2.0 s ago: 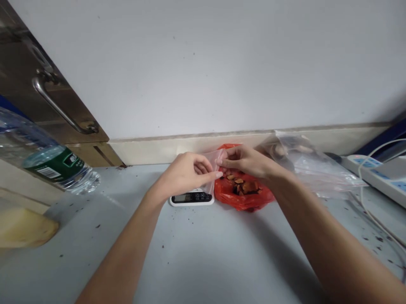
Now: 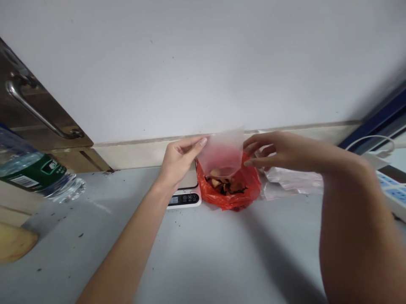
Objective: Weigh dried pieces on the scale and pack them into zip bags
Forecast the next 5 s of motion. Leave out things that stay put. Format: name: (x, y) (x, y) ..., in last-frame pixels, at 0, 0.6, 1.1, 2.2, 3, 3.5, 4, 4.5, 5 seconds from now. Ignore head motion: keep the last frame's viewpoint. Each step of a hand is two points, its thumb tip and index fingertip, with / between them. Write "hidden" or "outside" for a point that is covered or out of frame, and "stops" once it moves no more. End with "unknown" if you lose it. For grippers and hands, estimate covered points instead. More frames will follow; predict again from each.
clear zip bag with red seal: (222, 153) (193, 161) (138, 159) (126, 196) stops
clear zip bag with red seal: (293, 176) (293, 176) (293, 176) (293, 176) (293, 176) (301, 140) (217, 156) (194, 162) (198, 170)
left hand: (214, 139)/(211, 137) (183, 134)/(175, 152) (121, 129)/(124, 142) (139, 182)/(139, 184) (229, 174)/(237, 175) (225, 164)/(233, 165) (200, 134)/(191, 139) (175, 141)/(171, 128) (214, 171)/(207, 178)
right hand: (243, 164)/(240, 160) (218, 154)/(219, 141) (163, 152)/(159, 152) (142, 218)/(142, 220) unknown

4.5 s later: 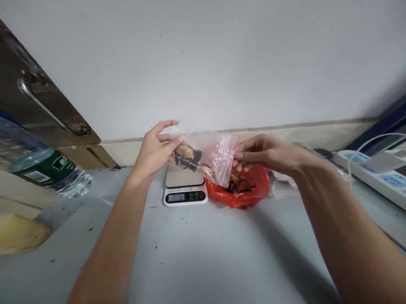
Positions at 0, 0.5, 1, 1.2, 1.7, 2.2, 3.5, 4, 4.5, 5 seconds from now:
clear zip bag with red seal: (203, 158) (206, 167) (203, 165) (202, 166) (204, 169) (206, 169) (209, 146) (229, 146) (238, 146) (231, 139)
left hand: (182, 138)/(178, 124) (222, 168)/(215, 175) (209, 168)/(214, 177) (208, 168)/(213, 177) (211, 168)/(216, 180) (210, 171)/(212, 179) (186, 131)/(186, 123) (213, 134)/(207, 132) (234, 131)/(231, 132) (223, 133)/(216, 130)
right hand: (227, 165)/(235, 167) (217, 162)/(224, 169) (213, 167)/(227, 158) (213, 166)/(225, 158) (215, 166)/(225, 159) (220, 167)/(227, 159) (218, 163)/(211, 129) (260, 157)/(269, 165) (254, 153)/(257, 158) (245, 145)/(253, 151)

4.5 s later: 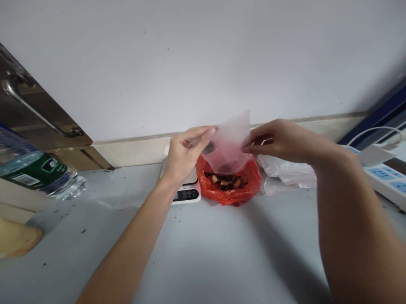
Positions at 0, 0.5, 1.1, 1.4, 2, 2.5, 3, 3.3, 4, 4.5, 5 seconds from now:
clear zip bag with red seal: (227, 144) (217, 136) (210, 142) (191, 145) (123, 189) (130, 191) stops
clear zip bag with red seal: (287, 171) (287, 171) (287, 171) (287, 171) (287, 171) (287, 171) (287, 171) (287, 171) (287, 171) (291, 147) (236, 169)
left hand: (220, 129)/(219, 130) (210, 132)/(204, 128) (204, 133)/(202, 134) (179, 125)/(175, 131) (125, 166)/(118, 180) (129, 190)/(139, 178) (150, 171)/(159, 162) (196, 163)/(204, 167) (236, 181)/(234, 177) (198, 161)/(216, 158) (206, 140)/(208, 137)
right hand: (243, 150)/(247, 156) (232, 143)/(242, 148) (224, 138)/(233, 140) (214, 148)/(225, 149) (136, 189)/(133, 193) (140, 207)/(138, 211) (188, 168)/(189, 177) (224, 168)/(219, 175) unknown

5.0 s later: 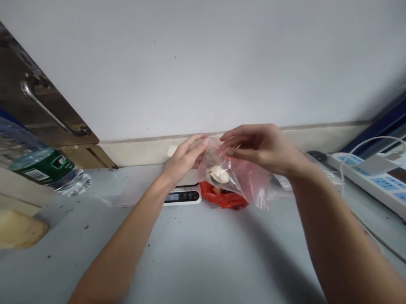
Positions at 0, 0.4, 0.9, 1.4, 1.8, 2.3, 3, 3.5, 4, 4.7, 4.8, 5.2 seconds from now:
clear zip bag with red seal: (236, 173) (202, 162) (197, 170) (193, 170) (200, 162) (192, 171) (214, 142) (225, 153) (231, 134) (209, 149) (204, 147) (170, 150)
left hand: (209, 143)/(211, 141) (185, 146)/(180, 136) (198, 165)/(193, 169) (194, 174)/(193, 182) (188, 158)/(188, 165) (190, 151)/(187, 166) (193, 139)/(192, 138) (218, 140)/(215, 136) (211, 139)/(204, 126) (184, 126)/(181, 132) (178, 125)/(176, 132) (144, 139)/(139, 148)
right hand: (221, 153)/(220, 145) (210, 158)/(233, 162) (199, 168)/(214, 169) (195, 171)/(207, 173) (218, 160)/(214, 160) (213, 172)/(208, 169) (228, 151)/(231, 140) (243, 159)/(245, 154) (242, 140)/(255, 140) (227, 150)/(239, 149) (221, 148)/(232, 143) (187, 145)/(197, 152)

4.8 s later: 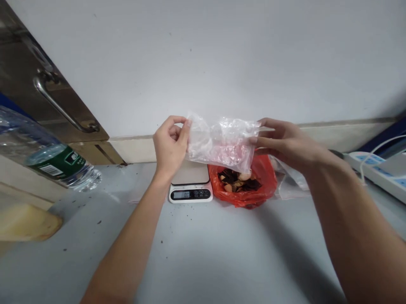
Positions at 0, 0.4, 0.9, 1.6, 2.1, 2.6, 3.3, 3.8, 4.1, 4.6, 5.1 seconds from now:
clear zip bag with red seal: (222, 144) (169, 147) (134, 187) (143, 188) (152, 187) stops
clear zip bag with red seal: (316, 166) (316, 166) (316, 166) (316, 166) (316, 166) (316, 166) (311, 165) (316, 139) (267, 149) (217, 154) (212, 156)
left hand: (192, 121)/(190, 128) (156, 136)/(152, 145) (144, 171)/(132, 179) (161, 180)/(163, 168) (175, 166)/(176, 151) (235, 177)/(244, 172) (238, 177)/(249, 175) (236, 158)/(243, 145) (229, 138)/(227, 126) (201, 132)/(187, 132) (195, 140)/(183, 128)
right hand: (239, 144)/(249, 140) (202, 142)/(212, 148) (144, 198)/(150, 201) (157, 208)/(158, 211) (224, 162)/(224, 168) (285, 158)/(281, 146) (297, 153)/(294, 148) (310, 123)/(306, 124) (254, 144)/(254, 139) (241, 156)/(243, 158) (232, 157)/(242, 163)

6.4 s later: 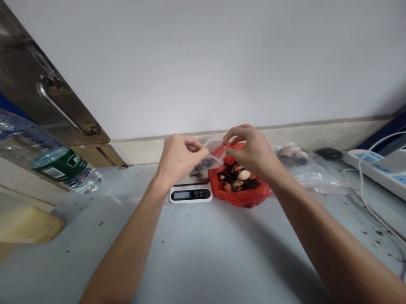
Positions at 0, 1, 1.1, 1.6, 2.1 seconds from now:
clear zip bag with red seal: (209, 158) (225, 141) (226, 142) (236, 143) (234, 130)
left hand: (201, 151)/(205, 156) (200, 136)/(196, 126) (203, 136)/(201, 130) (225, 128)/(230, 130) (212, 123)/(209, 117)
right hand: (225, 150)/(224, 148) (236, 154)/(228, 120) (248, 158)/(232, 145) (253, 155)/(246, 146) (249, 136)/(255, 140)

